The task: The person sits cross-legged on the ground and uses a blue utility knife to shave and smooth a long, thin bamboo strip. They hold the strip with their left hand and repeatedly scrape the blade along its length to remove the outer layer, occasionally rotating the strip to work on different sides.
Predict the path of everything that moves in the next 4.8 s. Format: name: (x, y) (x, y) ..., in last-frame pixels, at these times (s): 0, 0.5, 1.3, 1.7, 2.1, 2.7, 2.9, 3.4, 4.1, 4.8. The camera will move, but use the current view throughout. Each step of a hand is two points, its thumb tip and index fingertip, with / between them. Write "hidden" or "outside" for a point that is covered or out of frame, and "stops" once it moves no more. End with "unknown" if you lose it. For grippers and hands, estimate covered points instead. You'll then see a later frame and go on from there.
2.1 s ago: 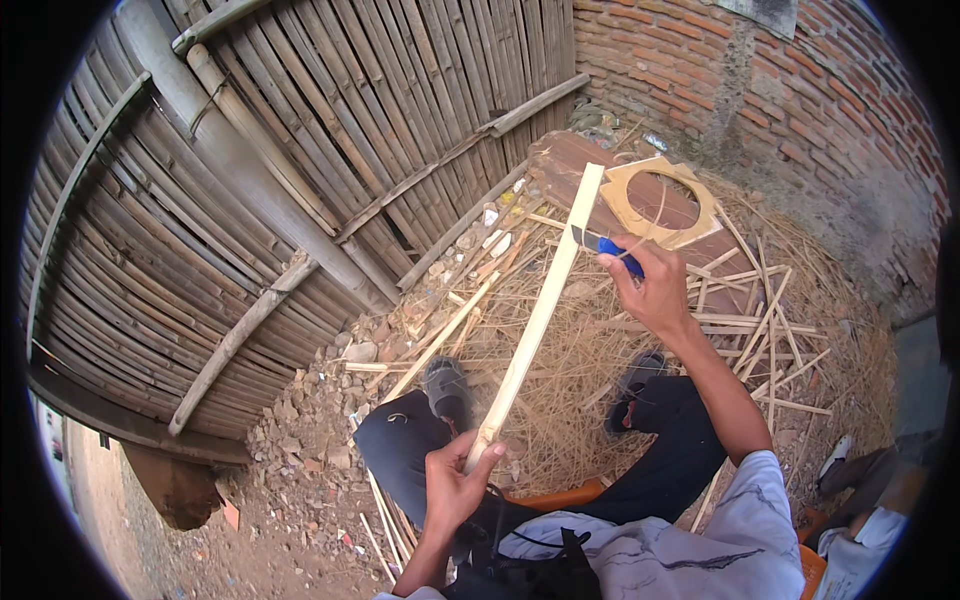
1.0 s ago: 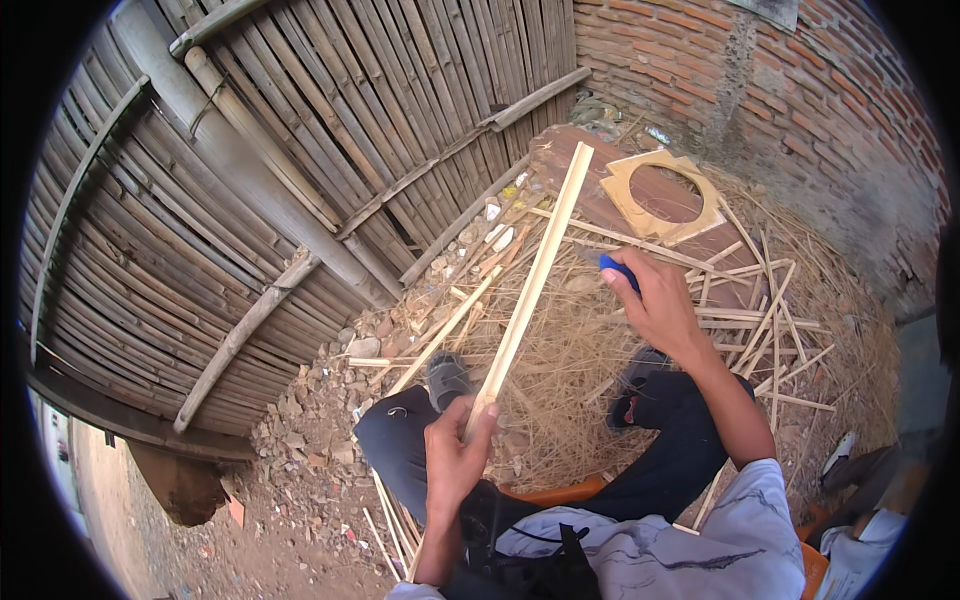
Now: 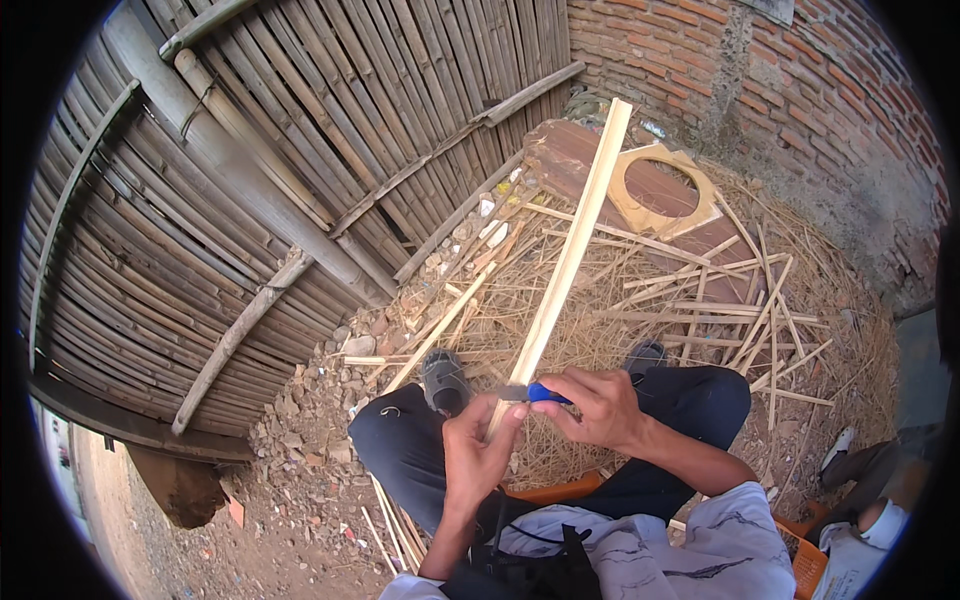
long pale bamboo strip: (564, 274) (563, 288) (564, 278) (565, 288) (553, 311) (533, 330) (511, 347) (507, 304) (569, 290) (567, 316)
blue utility knife: (540, 393) (555, 375) (565, 360) (566, 365) (577, 344) (623, 220) (679, 181) (613, 311) (550, 390) (571, 377)
left hand: (521, 409)/(520, 400) (517, 416)/(515, 410) (530, 387)/(530, 385) (522, 397)/(525, 402) (509, 418)/(513, 430) (486, 440)/(494, 450) (470, 443)/(477, 457) (476, 418)/(488, 433) (519, 407)/(526, 425) (523, 419)/(519, 433)
right hand: (536, 409)/(543, 384) (550, 391)/(559, 367) (556, 374)/(567, 351) (559, 375)/(570, 354) (571, 355)/(583, 336) (626, 216)/(634, 206) (661, 188)/(668, 189) (601, 326)/(608, 314) (539, 406)/(554, 381) (556, 393)/(573, 372)

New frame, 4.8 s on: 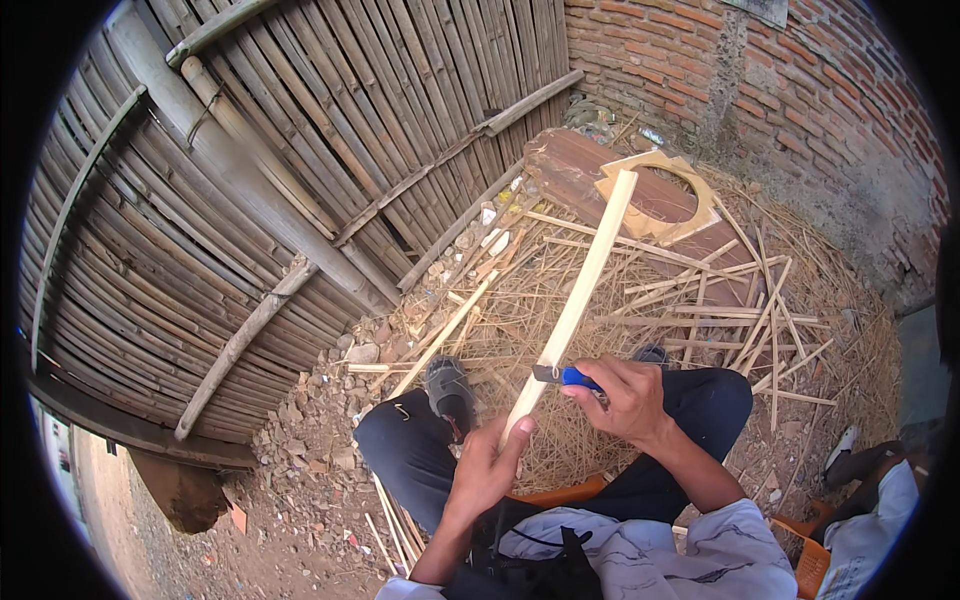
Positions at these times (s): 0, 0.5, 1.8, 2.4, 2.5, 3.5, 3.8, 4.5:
long pale bamboo strip: (569, 319) (548, 335) (570, 302) stops
blue utility knife: (573, 378) (617, 278) (551, 393) (559, 391) (562, 389) (549, 397) (566, 382) (564, 386)
left hand: (527, 420)/(523, 434) (504, 437)/(508, 446) (526, 418)/(523, 420) (517, 430)/(515, 443) (516, 430)/(514, 445) (523, 423)/(520, 423) stops
right hand: (559, 394)/(575, 373) (607, 293)/(619, 275) (540, 406)/(557, 385) (553, 400)/(566, 380) (554, 399)/(567, 380) (534, 413)/(552, 391) (550, 397)/(570, 378) (549, 400)/(570, 378)

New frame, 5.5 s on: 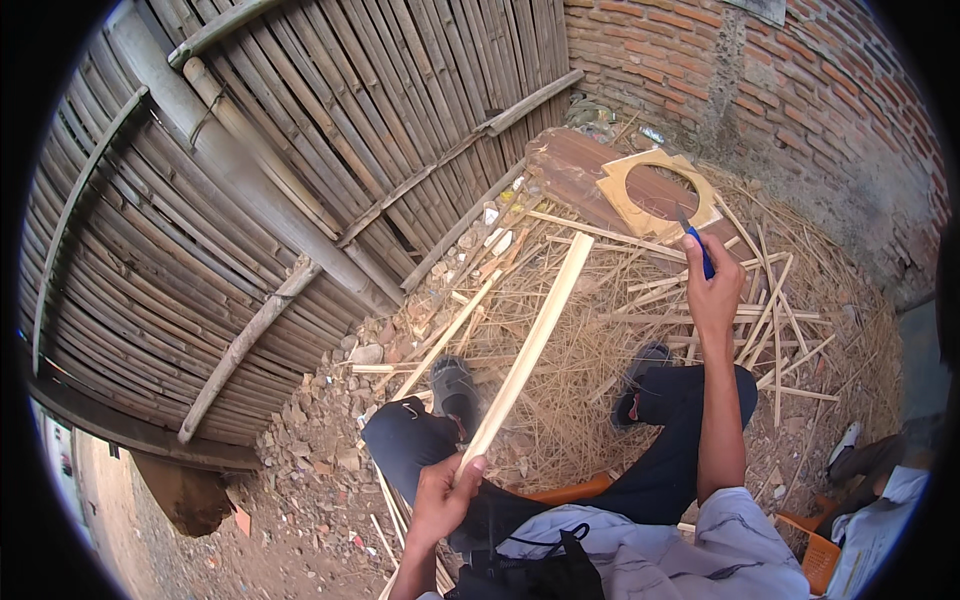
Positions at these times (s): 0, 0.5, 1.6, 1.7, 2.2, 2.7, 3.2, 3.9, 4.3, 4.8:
long pale bamboo strip: (528, 357) (561, 303) (563, 346) (562, 357) (517, 379) (541, 319) (574, 327) (592, 324) (574, 304) (579, 272)
blue utility knife: (698, 244) (565, 386) (627, 293) (649, 268) (696, 233) (626, 313) (610, 318) (646, 296) (618, 327) (557, 398)
left hand: (480, 458)/(482, 473) (518, 422)/(523, 433) (508, 448)/(511, 455) (503, 456)/(505, 466) (463, 473)/(462, 495) (490, 425)/(509, 455) (525, 408)/(548, 422) (541, 436)/(536, 408) (525, 425)/(534, 413) (539, 415)/(538, 414)
right hand: (683, 241)/(686, 240) (549, 399)/(565, 379) (616, 299)/(628, 286) (634, 272)/(644, 263) (682, 225)/(691, 232) (601, 323)/(596, 291) (568, 339)/(580, 314) (599, 307)/(608, 288) (596, 347)/(602, 329) (548, 415)/(558, 390)

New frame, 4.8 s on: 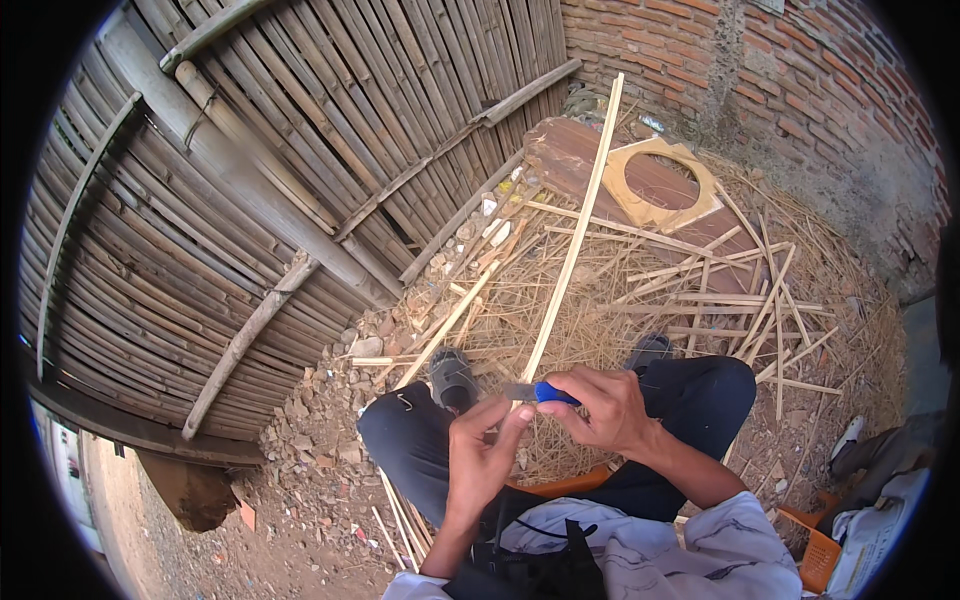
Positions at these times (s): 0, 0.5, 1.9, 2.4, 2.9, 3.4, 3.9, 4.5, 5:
long pale bamboo strip: (570, 262) (569, 267) (544, 329) (537, 276) (559, 263) (561, 296) (546, 337) (499, 326) (569, 275)
blue utility knife: (547, 391) (548, 390) (666, 162) (566, 350) (537, 383) (585, 326) (639, 205) (642, 238) (549, 392)
left hand: (530, 409)/(529, 407) (525, 412)/(523, 417) (475, 438)/(476, 432) (499, 404)/(495, 387) (520, 403)/(517, 391) (515, 427)/(515, 421) (492, 448)/(494, 448) (471, 422)/(465, 405) (525, 417)/(512, 392)
right hand: (538, 409)/(549, 383) (541, 406)/(551, 380) (659, 161)/(664, 161) (556, 363)/(570, 341) (530, 399)/(540, 375) (574, 338)/(587, 318) (631, 205)/(636, 203) (633, 241)/(640, 238) (537, 409)/(552, 381)

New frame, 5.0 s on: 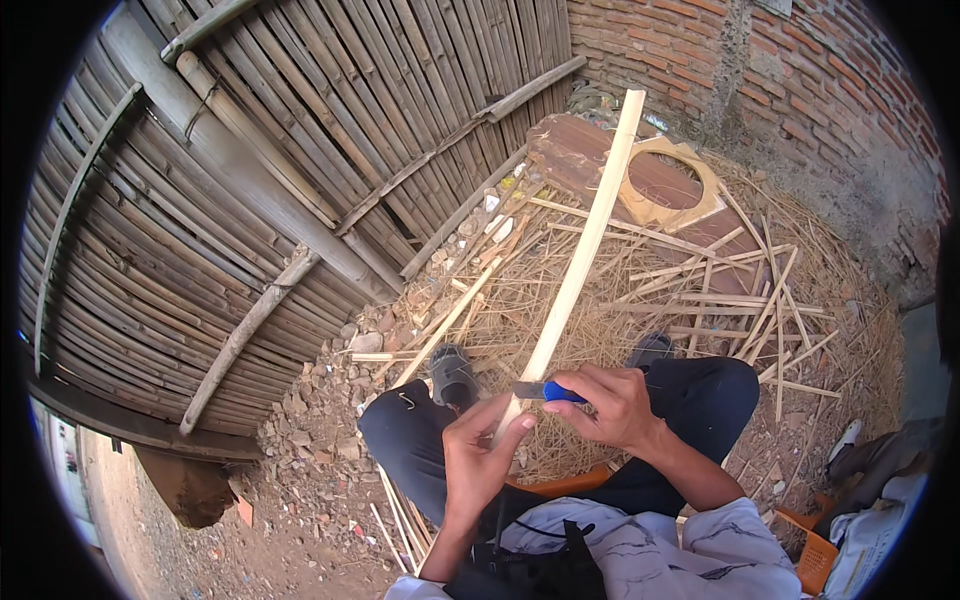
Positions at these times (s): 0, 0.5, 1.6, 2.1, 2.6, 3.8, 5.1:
long pale bamboo strip: (578, 273) (582, 273) (550, 330) (517, 326) (562, 278) (559, 326) (554, 323)
blue utility knife: (555, 391) (557, 392) (669, 148) (605, 281) (546, 389) (629, 265) (607, 281)
left hand: (530, 416)/(518, 390) (532, 420)/(527, 395) (491, 459)/(493, 441) (487, 430)/(476, 418) (523, 415)/(513, 398) (503, 452)/(502, 433) (504, 433)/(503, 434)
right hand: (543, 409)/(558, 380) (545, 408)/(561, 383) (657, 149)/(664, 152) (589, 295)/(599, 282) (537, 406)/(548, 381) (612, 277)/(623, 261) (596, 294)/(607, 272)

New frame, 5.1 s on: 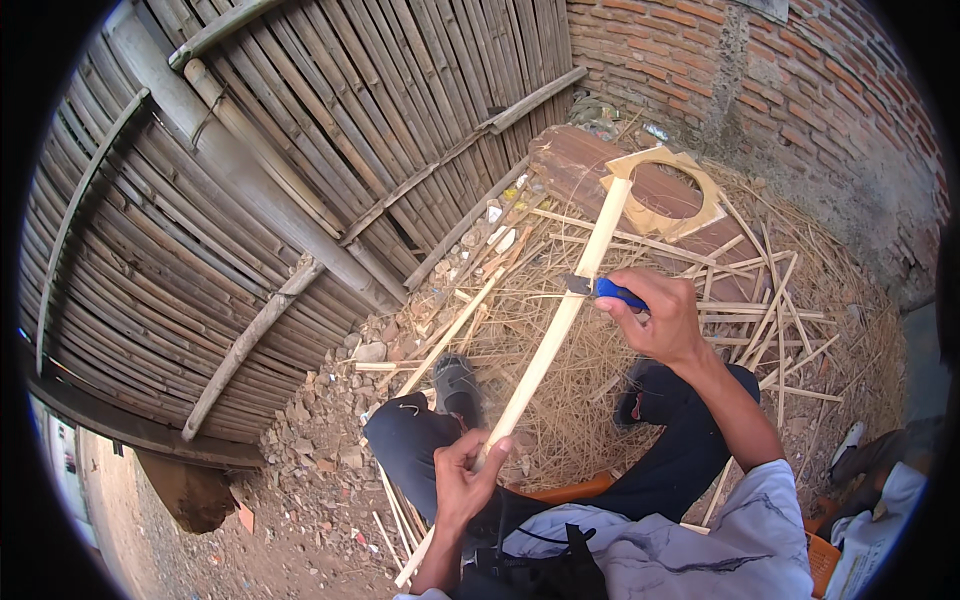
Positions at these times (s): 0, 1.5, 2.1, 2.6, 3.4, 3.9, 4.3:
long pale bamboo strip: (557, 331) (490, 335) (555, 337) (569, 326) (587, 314) (568, 258) (575, 250)
blue utility knife: (607, 289) (634, 274) (616, 275) (629, 269) (662, 252) (555, 372) (557, 376)
left hand: (508, 439)/(507, 441) (458, 427)/(480, 449) (497, 411)/(520, 440) (522, 424)/(534, 422) (506, 429)/(519, 423) (515, 408)/(518, 389) (525, 408)/(521, 388)
right hand: (598, 303)/(608, 281) (621, 291)/(625, 270) (587, 286)/(576, 274) (595, 276)/(593, 278) (633, 245)/(625, 241) (551, 393)/(560, 363) (549, 398)/(560, 367)

